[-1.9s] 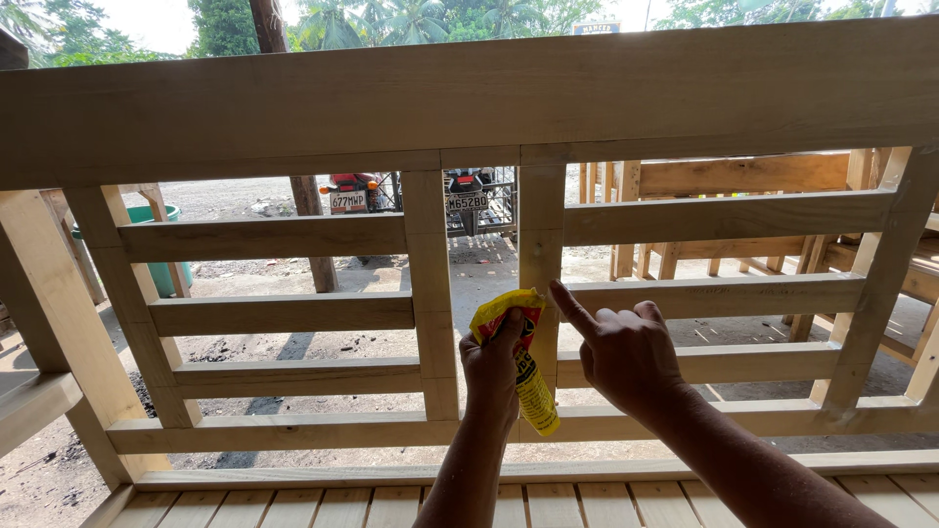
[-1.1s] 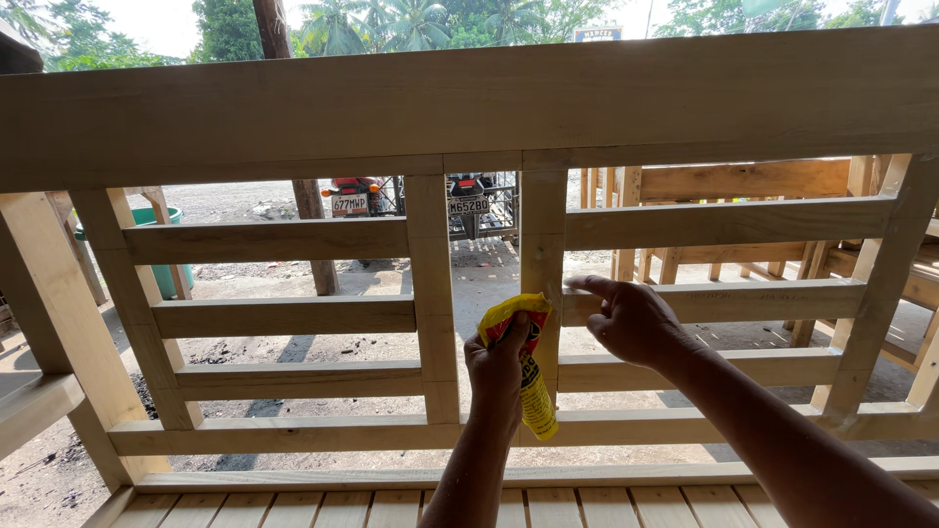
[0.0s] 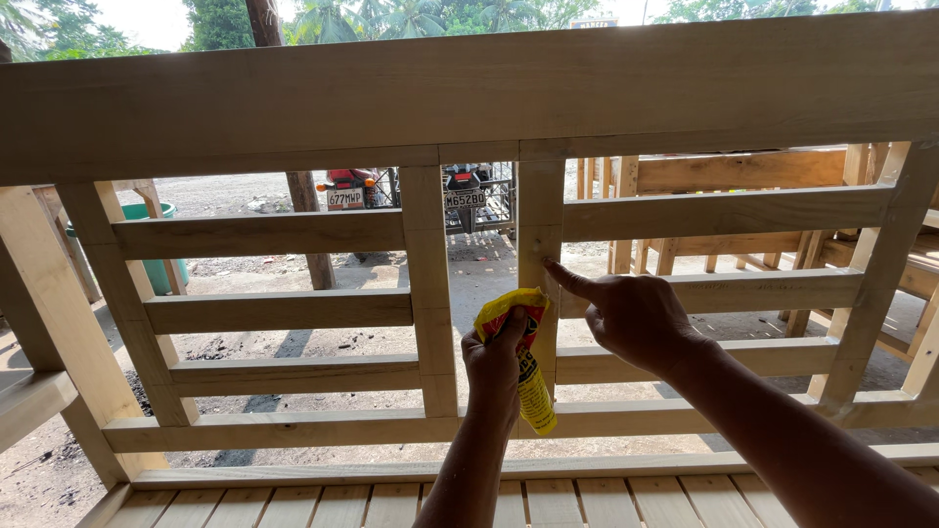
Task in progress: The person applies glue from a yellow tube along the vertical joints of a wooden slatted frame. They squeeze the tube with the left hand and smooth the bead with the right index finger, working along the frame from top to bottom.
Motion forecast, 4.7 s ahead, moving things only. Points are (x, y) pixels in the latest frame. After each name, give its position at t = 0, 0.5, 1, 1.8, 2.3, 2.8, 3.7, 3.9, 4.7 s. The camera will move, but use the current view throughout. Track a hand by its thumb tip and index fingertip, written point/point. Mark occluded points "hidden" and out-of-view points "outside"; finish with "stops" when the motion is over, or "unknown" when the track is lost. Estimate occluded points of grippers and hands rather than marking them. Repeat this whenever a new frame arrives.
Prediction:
yellow glue tube: (527, 359) (529, 360) (531, 360) (528, 359) (527, 361) (527, 364) (528, 376) (527, 379) (524, 368)
left hand: (520, 311)/(524, 313) (522, 311)/(526, 314) (523, 313)/(528, 314) (519, 312)/(524, 314) (519, 315)/(524, 315) (519, 316)/(520, 321) (546, 329)/(539, 331) (544, 330)/(540, 334) (542, 321)/(534, 320)
right hand: (592, 311)/(550, 260) (595, 321)/(556, 296) (600, 346)/(560, 315) (576, 372)/(572, 328) (562, 358)/(561, 326) (587, 303)/(546, 244) (589, 340)/(570, 323) (585, 339)/(568, 327) (595, 343)/(576, 331)

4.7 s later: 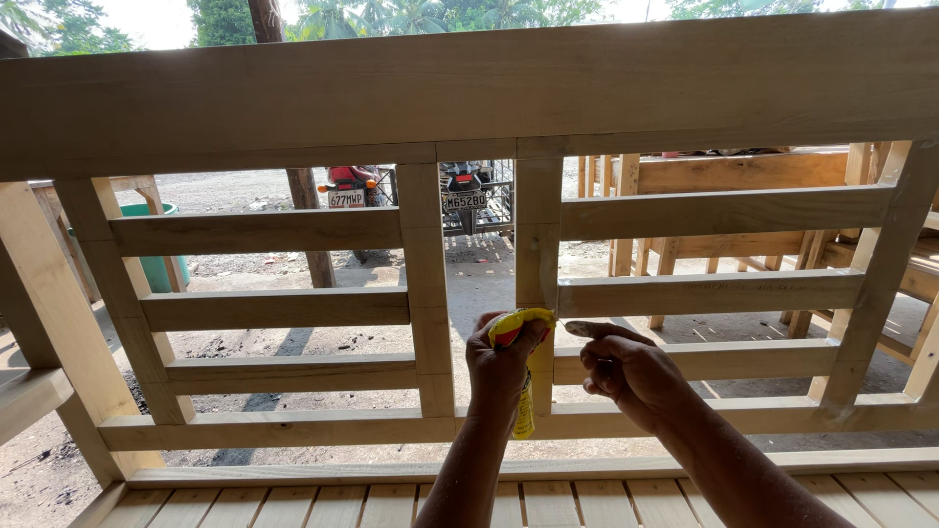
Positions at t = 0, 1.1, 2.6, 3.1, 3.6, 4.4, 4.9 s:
left hand: (540, 321)/(533, 320) (543, 324)/(525, 307) stops
right hand: (594, 344)/(575, 332) (578, 372)/(555, 345) (597, 403)/(558, 353) (596, 412)/(558, 356) (592, 428)/(559, 366) (590, 424)/(555, 364) (592, 442)/(565, 375)

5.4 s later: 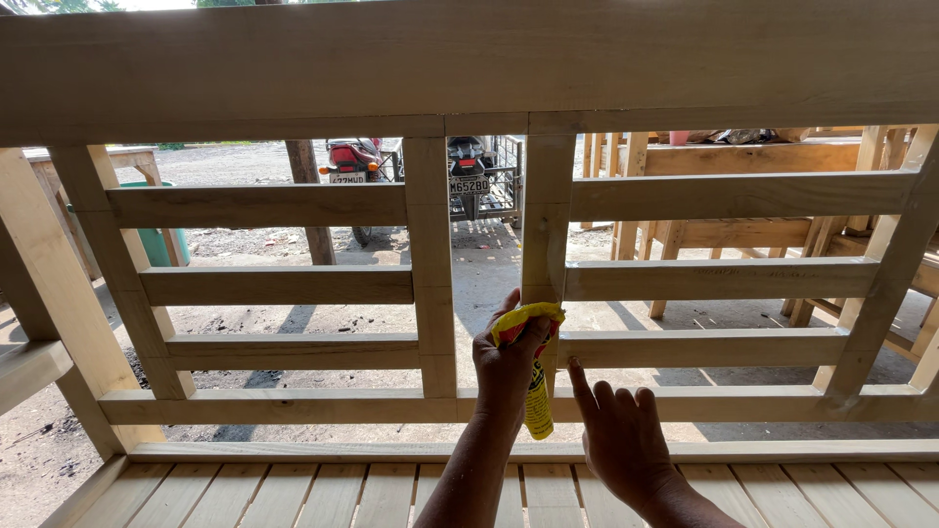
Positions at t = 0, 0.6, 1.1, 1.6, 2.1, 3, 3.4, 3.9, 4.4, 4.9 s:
right hand: (598, 427)/(574, 360) (584, 433)/(575, 358) (551, 417)/(557, 387) (588, 385)/(570, 375) (560, 406)/(555, 374) (582, 370)/(562, 324) (594, 375)/(563, 328) (592, 370)/(551, 337) (592, 394)/(548, 369) (598, 418)/(565, 391)

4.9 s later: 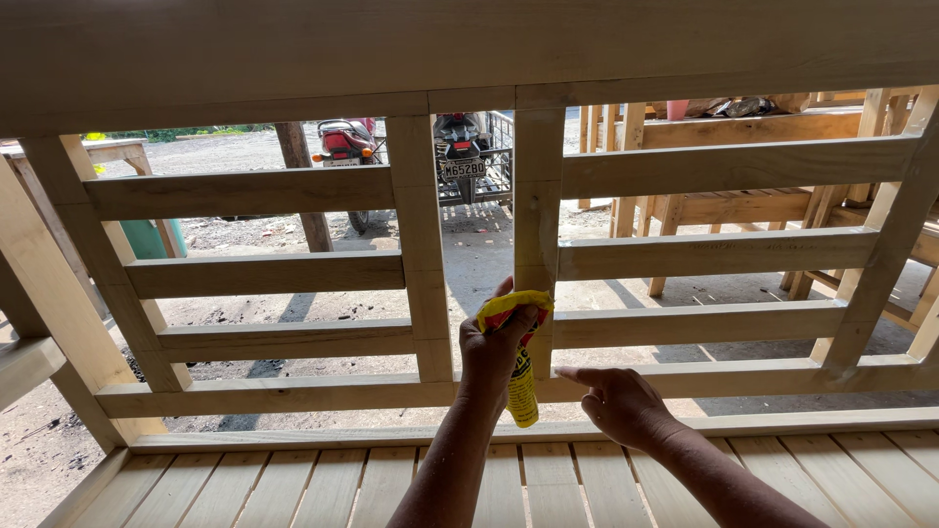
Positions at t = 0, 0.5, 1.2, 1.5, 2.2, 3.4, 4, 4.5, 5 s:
yellow glue tube: (519, 355) (520, 356) (519, 360) (518, 359) (514, 368) (524, 413) (515, 386) (517, 357) (513, 358)
left hand: (533, 308)/(514, 280) (534, 307)/(515, 279) (530, 313)/(515, 288) (531, 313)/(515, 287) (528, 319)/(512, 293) (532, 359)/(531, 363) (532, 334)/(529, 335) (543, 310)/(534, 305) (541, 312)/(530, 310)
right hand: (597, 397)/(564, 371) (594, 394)/(554, 365) (583, 393)/(555, 366) (582, 396)/(558, 367) (568, 415)/(558, 364) (567, 377)/(551, 360) (569, 370)/(552, 343) (591, 402)/(556, 374) (588, 417)/(554, 368)

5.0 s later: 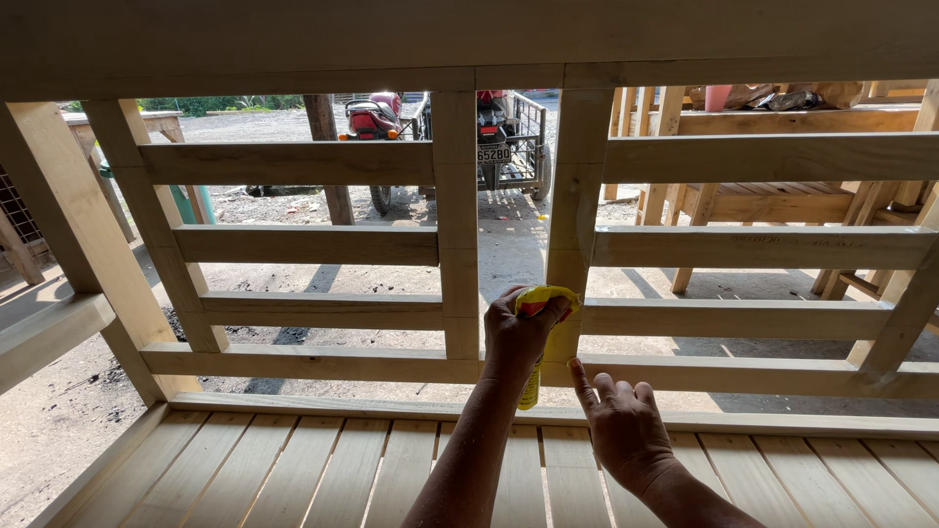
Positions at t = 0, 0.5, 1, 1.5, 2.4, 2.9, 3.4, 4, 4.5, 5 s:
right hand: (607, 407)/(575, 356) (582, 413)/(565, 355) (578, 409)/(561, 351) (579, 409)/(553, 354) (583, 432)/(566, 367) (572, 417)/(554, 356) (566, 412)/(549, 363) (596, 418)/(597, 346) (596, 403)/(584, 350) (593, 400)/(578, 353)

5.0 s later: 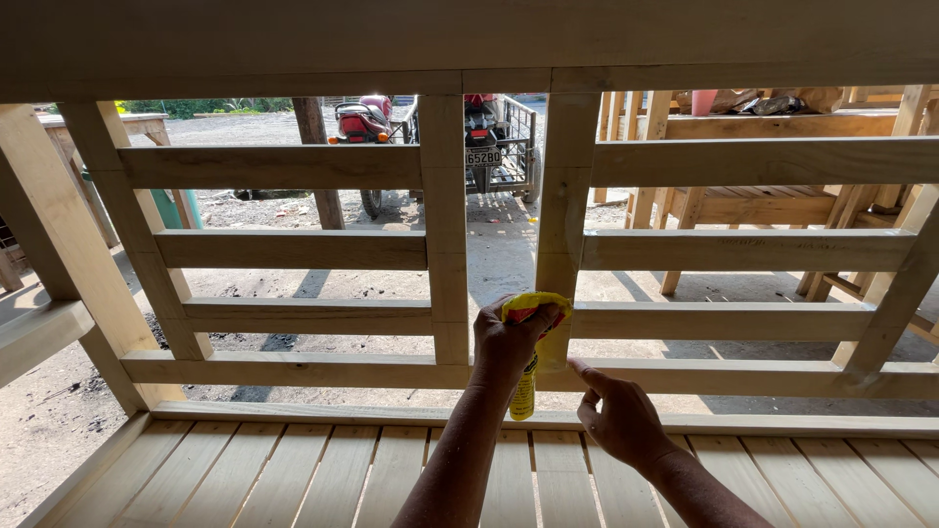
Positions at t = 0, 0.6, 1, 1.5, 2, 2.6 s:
right hand: (584, 403)/(568, 356) (582, 426)/(556, 361) (585, 423)/(552, 365) (565, 420)/(536, 367) (586, 425)/(591, 357) (772, 350)/(806, 310)

